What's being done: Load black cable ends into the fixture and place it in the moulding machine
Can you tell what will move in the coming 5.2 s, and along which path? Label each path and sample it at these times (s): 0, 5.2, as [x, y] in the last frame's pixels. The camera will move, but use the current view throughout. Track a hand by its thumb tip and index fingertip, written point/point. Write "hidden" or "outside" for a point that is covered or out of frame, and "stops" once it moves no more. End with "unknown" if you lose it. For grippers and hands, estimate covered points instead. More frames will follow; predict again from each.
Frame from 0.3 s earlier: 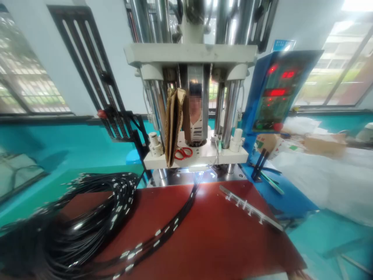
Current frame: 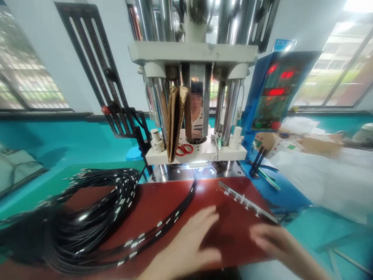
right hand: [254, 226]/[247, 223] outside/[182, 249]

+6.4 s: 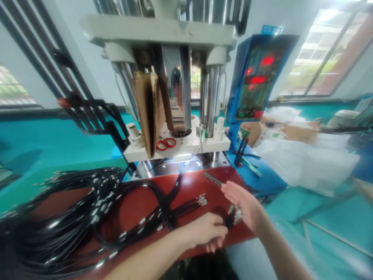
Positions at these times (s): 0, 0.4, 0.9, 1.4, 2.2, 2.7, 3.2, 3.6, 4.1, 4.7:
metal fixture bar with pins: [218, 184] [218, 184] [222, 185] [228, 194] [227, 186] [228, 193] [230, 192] [229, 193] [226, 192] [230, 191]
left hand: [227, 233]/[223, 235] [237, 215]/[235, 215] [230, 209]/[227, 210] [228, 213]/[225, 211] [232, 211]/[230, 216] [230, 207]/[226, 210] [221, 196]/[218, 198] [226, 200]/[225, 206] stops
right hand: [239, 189]/[229, 183] [225, 188]/[217, 189] [231, 191]/[226, 185] [241, 213]/[237, 213] [234, 203]/[229, 208] [235, 202]/[228, 195] [236, 201]/[230, 195] [236, 203]/[230, 196] [232, 203]/[227, 196] [237, 205]/[231, 197]

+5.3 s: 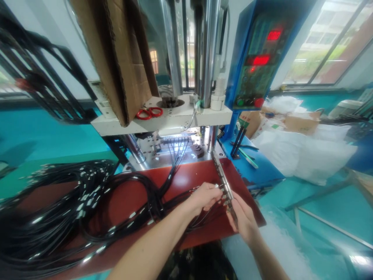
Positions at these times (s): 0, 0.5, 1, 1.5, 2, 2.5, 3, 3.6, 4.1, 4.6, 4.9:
metal fixture bar with pins: [225, 185] [224, 186] [223, 187] [217, 188] [222, 186] [218, 187] stops
left hand: [221, 194]/[218, 199] [221, 191]/[218, 197] [211, 179]/[210, 189] [212, 186]/[209, 192] [203, 180]/[204, 179] [206, 181]/[203, 180] [207, 179]/[205, 185] [207, 178]/[206, 182] [222, 241]/[214, 245] [182, 164]/[181, 173] [205, 174]/[201, 182]
right hand: [231, 197]/[225, 190] [230, 196]/[223, 189] [229, 197]/[223, 190] [224, 198]/[218, 191] [229, 196]/[223, 190] [227, 198]/[221, 192] [226, 198]/[221, 192] [224, 199]/[218, 191] [226, 199]/[220, 190] stops

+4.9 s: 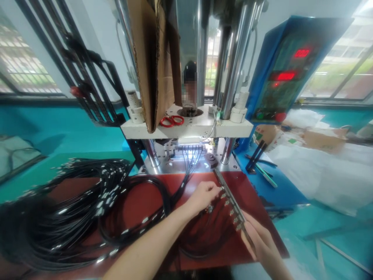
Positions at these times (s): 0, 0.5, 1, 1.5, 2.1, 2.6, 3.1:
metal fixture bar with pins: [234, 207] [233, 206] [236, 205] [239, 205] [241, 206] [240, 203] [237, 200]
bunch of black cables with metal ends: [168, 205] [169, 212] [170, 219] [175, 224] [178, 222] [176, 220] [176, 220]
left hand: [221, 188]/[216, 196] [219, 189]/[219, 191] outside [238, 229]/[240, 232] [238, 232]/[237, 233] [236, 228]/[236, 230] [236, 225]/[237, 224]
right hand: [245, 221]/[235, 210] [241, 219]/[233, 209] [245, 218]/[234, 208] [247, 217]/[236, 208] [247, 214]/[236, 207] [247, 212]/[236, 206] [243, 210]/[234, 207]

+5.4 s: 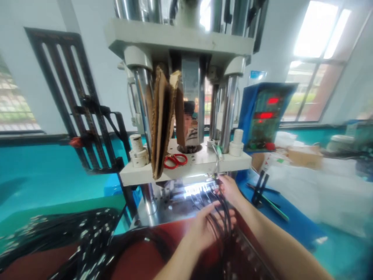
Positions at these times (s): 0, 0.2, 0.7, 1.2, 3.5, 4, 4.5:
metal fixture bar with pins: [198, 193] [213, 198] [267, 225] [264, 247] hidden hidden hidden
bunch of black cables with white labels: [216, 222] [230, 238] hidden hidden [87, 218] [98, 233] hidden
bunch of black cables with metal ends: [160, 245] [160, 245] [160, 245] [160, 245] [160, 245] [160, 245] [175, 275]
left hand: [216, 206]/[224, 206] [232, 210]/[240, 217] unknown
right hand: [217, 175]/[216, 179] [232, 185]/[232, 189] [296, 224]/[291, 228] [287, 279]/[285, 271] unknown

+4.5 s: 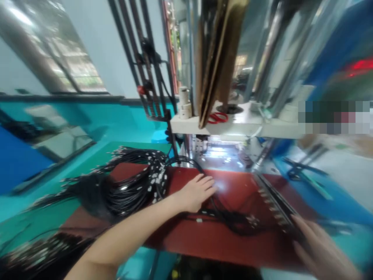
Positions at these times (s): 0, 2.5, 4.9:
bunch of black cables with metal ends: [210, 198] [219, 166] [222, 168]
left hand: [203, 199]/[218, 188] [222, 152]/[227, 152] [234, 152]/[234, 149]

